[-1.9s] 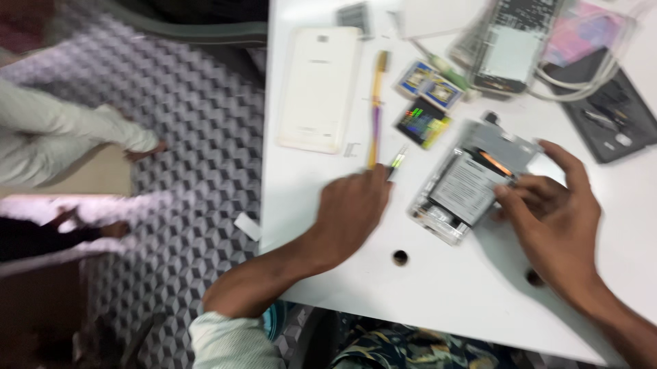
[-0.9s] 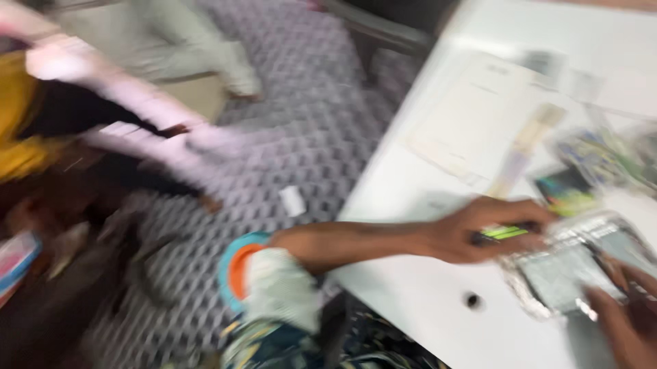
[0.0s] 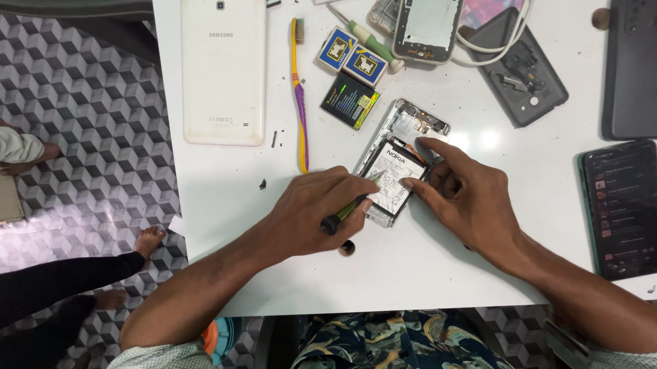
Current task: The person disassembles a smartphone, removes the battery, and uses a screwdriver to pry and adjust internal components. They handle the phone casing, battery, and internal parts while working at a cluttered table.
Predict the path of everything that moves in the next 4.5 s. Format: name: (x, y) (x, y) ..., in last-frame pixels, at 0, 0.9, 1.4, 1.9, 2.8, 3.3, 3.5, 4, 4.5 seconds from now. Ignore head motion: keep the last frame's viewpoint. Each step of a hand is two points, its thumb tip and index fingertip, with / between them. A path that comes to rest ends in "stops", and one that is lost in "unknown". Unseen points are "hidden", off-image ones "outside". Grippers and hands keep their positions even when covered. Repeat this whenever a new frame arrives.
green and black screwdriver: (350, 208) (342, 207) (351, 198) (371, 181) (344, 222) (346, 231) (349, 225) (346, 217) (345, 213)
Nokia battery with attached board: (396, 171) (394, 173) (408, 175) (406, 178) (400, 186) (398, 184) (397, 185) (399, 186) (407, 192)
silver phone chassis: (400, 163) (397, 164) (412, 167) (399, 194) (404, 176) (401, 172) (401, 173) (403, 175) (408, 180)
left hand: (366, 206)/(373, 190) (356, 207)/(367, 193) (364, 199)/(372, 179) (391, 201)/(393, 168) (367, 212)/(377, 202) (364, 223)/(375, 209) (371, 212)/(383, 194) (367, 203)/(378, 183) (360, 202)/(373, 179)
right hand: (411, 189)/(423, 143) (407, 189)/(420, 144) (423, 193)/(433, 152) (362, 189)/(377, 144) (407, 219)/(430, 152) (406, 222)/(430, 153) (406, 223)/(430, 153) (407, 223)/(430, 155) (417, 220)/(441, 145)

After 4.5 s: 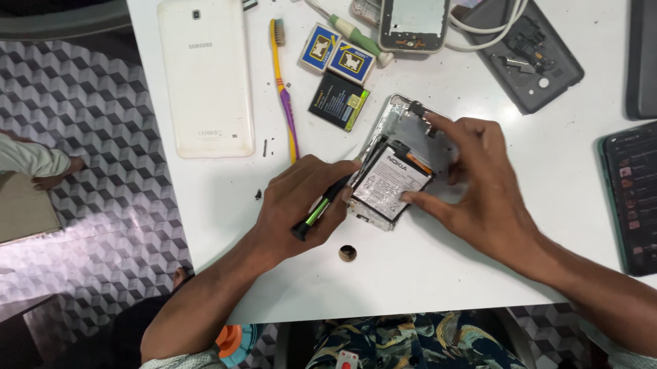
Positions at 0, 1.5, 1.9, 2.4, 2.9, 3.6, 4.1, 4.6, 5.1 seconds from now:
green and black screwdriver: (325, 202) (330, 192) (291, 200) (269, 186) (305, 158) (262, 148) (174, 29) outside (239, 39)
Nokia battery with attached board: (397, 175) (518, 94) (432, 152) (417, 162) (415, 159) (415, 148) (412, 142) (412, 148) (416, 155)
silver phone chassis: (392, 162) (361, 146) (337, 156) (330, 115) (347, 93) (337, 82) outside outside outside
left hand: (343, 189)/(353, 163) (362, 215)/(332, 166) (342, 210)/(287, 171) (335, 186)/(265, 163) (358, 170)/(305, 132) (329, 151)/(256, 111) outside outside (274, 31)/outside
right hand: (411, 205)/(431, 121) (579, 89)/(614, 45) (463, 141)/(475, 105) (438, 169)/(454, 125) (437, 168)/(452, 125) (415, 189)/(443, 107) (405, 208)/(430, 112) (401, 215)/(425, 103) (427, 172)/(433, 101)

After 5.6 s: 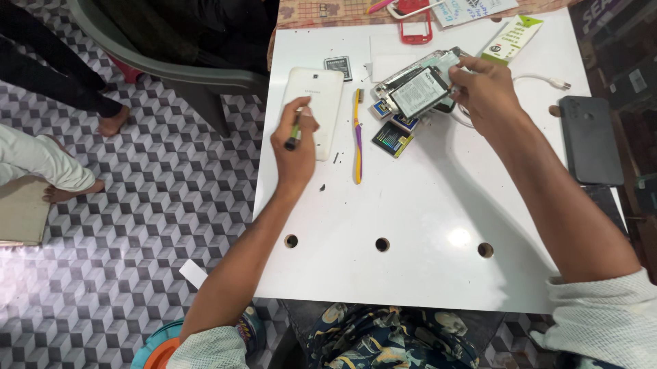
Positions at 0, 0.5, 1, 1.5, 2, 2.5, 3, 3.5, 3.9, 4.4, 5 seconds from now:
green and black screwdriver: (297, 127) (222, 108) (285, 122) (279, 113) (277, 112) (282, 119) (285, 114) (283, 119) stops
Nokia battery with attached board: (426, 88) (419, 84) (429, 68) (422, 71) (421, 76) (410, 69) stops
black phone without a screen: (457, 82) (457, 82) (457, 82) (457, 82) (457, 82) (455, 68) (482, 57) (397, 83) (465, 39) (475, 50) (461, 62)
left hand: (307, 111)/(312, 101) (234, 95)/(208, 84) (293, 109)/(286, 91) (289, 101)/(282, 84) (287, 101)/(280, 84) (288, 103)/(278, 86) (291, 104)/(283, 87) (290, 107)/(284, 90) (286, 106)/(279, 89) (288, 102)/(280, 85) (290, 101)/(282, 85)
right hand: (449, 69)/(449, 61) (446, 68)/(448, 64) (468, 49)/(466, 44) (452, 44)/(448, 50) (462, 67)/(478, 54) (449, 81)/(464, 73) (490, 74)/(497, 61) (429, 91)/(422, 83) (462, 83)/(459, 69) (468, 68)/(463, 71) (456, 80)/(458, 77)

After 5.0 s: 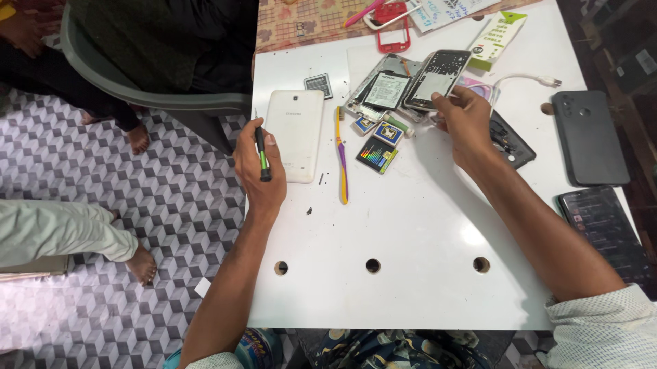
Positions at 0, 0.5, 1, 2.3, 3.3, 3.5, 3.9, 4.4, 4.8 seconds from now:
green and black screwdriver: (262, 150) (263, 149) (268, 146) (263, 143) (281, 157) (318, 199) (356, 224) (404, 234) (403, 239)
black phone without a screen: (436, 80) (432, 88) (432, 88) (432, 75) (437, 113) (377, 172) (390, 199) (435, 208) (440, 212)
left hand: (269, 136)/(261, 120) (270, 135)/(263, 119) (279, 133)/(273, 120) (271, 130)/(266, 116) (294, 142)/(299, 135) (336, 179)/(353, 179) (381, 219)/(380, 200) (414, 246)/(423, 227) (415, 260)/(424, 238)
right hand: (435, 97)/(436, 94) (484, 74)/(494, 60) (467, 315)/(445, 293) (439, 98)/(443, 94) (446, 120)/(456, 111) (414, 199)/(411, 194) (412, 252)/(419, 219) (491, 175)/(427, 184) (503, 182)/(426, 192)

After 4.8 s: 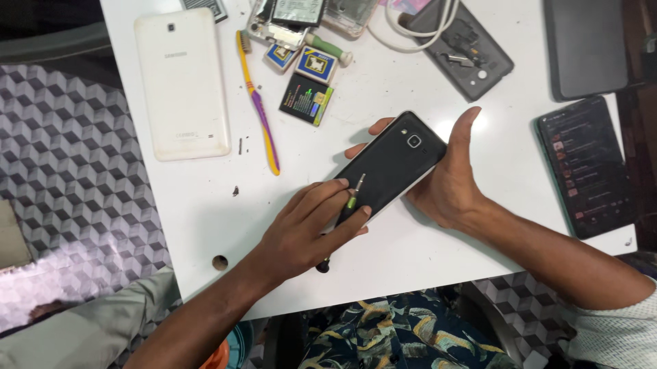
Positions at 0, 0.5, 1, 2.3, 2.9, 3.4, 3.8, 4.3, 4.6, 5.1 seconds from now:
green and black screwdriver: (344, 215) (343, 215) (277, 207) (288, 201) (281, 214) (289, 237) (284, 236) (293, 227) (294, 232) (285, 206)
black phone without a screen: (388, 169) (385, 167) (369, 173) (368, 162) (365, 171) (359, 182) (359, 184) (356, 191) (353, 193) (357, 182)
left hand: (363, 235)/(369, 211) (365, 233)/(366, 207) (285, 206)/(319, 187) (314, 192)/(317, 174) (310, 201)/(307, 181) (300, 224)/(312, 213) (297, 221)/(308, 209) (306, 220)/(313, 201) (308, 223)/(314, 208) (319, 203)/(310, 177)
right hand: (472, 113)/(373, 136) (448, 133)/(369, 128) (406, 154)/(373, 134) (388, 162)/(373, 173) (399, 161)/(388, 152) (402, 183)/(400, 169) (398, 187)/(400, 181) (382, 206)/(372, 195) (382, 209)/(373, 200) (385, 174)/(380, 152)

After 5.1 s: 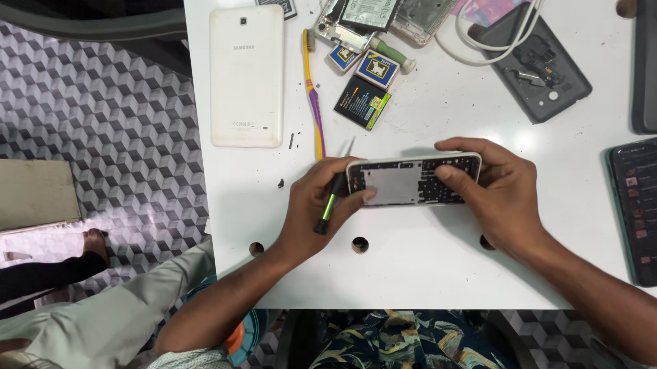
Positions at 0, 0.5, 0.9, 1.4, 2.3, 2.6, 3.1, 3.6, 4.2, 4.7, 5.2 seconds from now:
green and black screwdriver: (334, 193) (327, 195) (338, 201) (351, 202) (359, 202) (392, 221) (393, 226) (350, 193) (350, 196) (354, 210) (374, 220)
black phone without a screen: (414, 180) (411, 169) (412, 158) (428, 156) (418, 152) (442, 169) (445, 168) (424, 153) (425, 154) (428, 159) (424, 162)
left hand: (368, 195)/(363, 167) (369, 196)/(366, 180) (381, 189)/(381, 184) (389, 194)/(389, 186) (383, 199)/(383, 172) (412, 235)/(419, 202) (409, 232)/(415, 202) (364, 183)/(373, 157) (374, 190)/(373, 161) (376, 202)/(374, 169) (387, 213)/(389, 196)
right hand: (442, 175)/(439, 150) (437, 189)/(432, 177) (434, 186)/(432, 171) (439, 180)/(442, 167) (456, 164)/(452, 119) (504, 146)/(459, 102) (520, 134)/(467, 102) (448, 155)/(460, 110) (456, 156)/(461, 112) (462, 157)/(465, 117) (456, 162)/(458, 124)

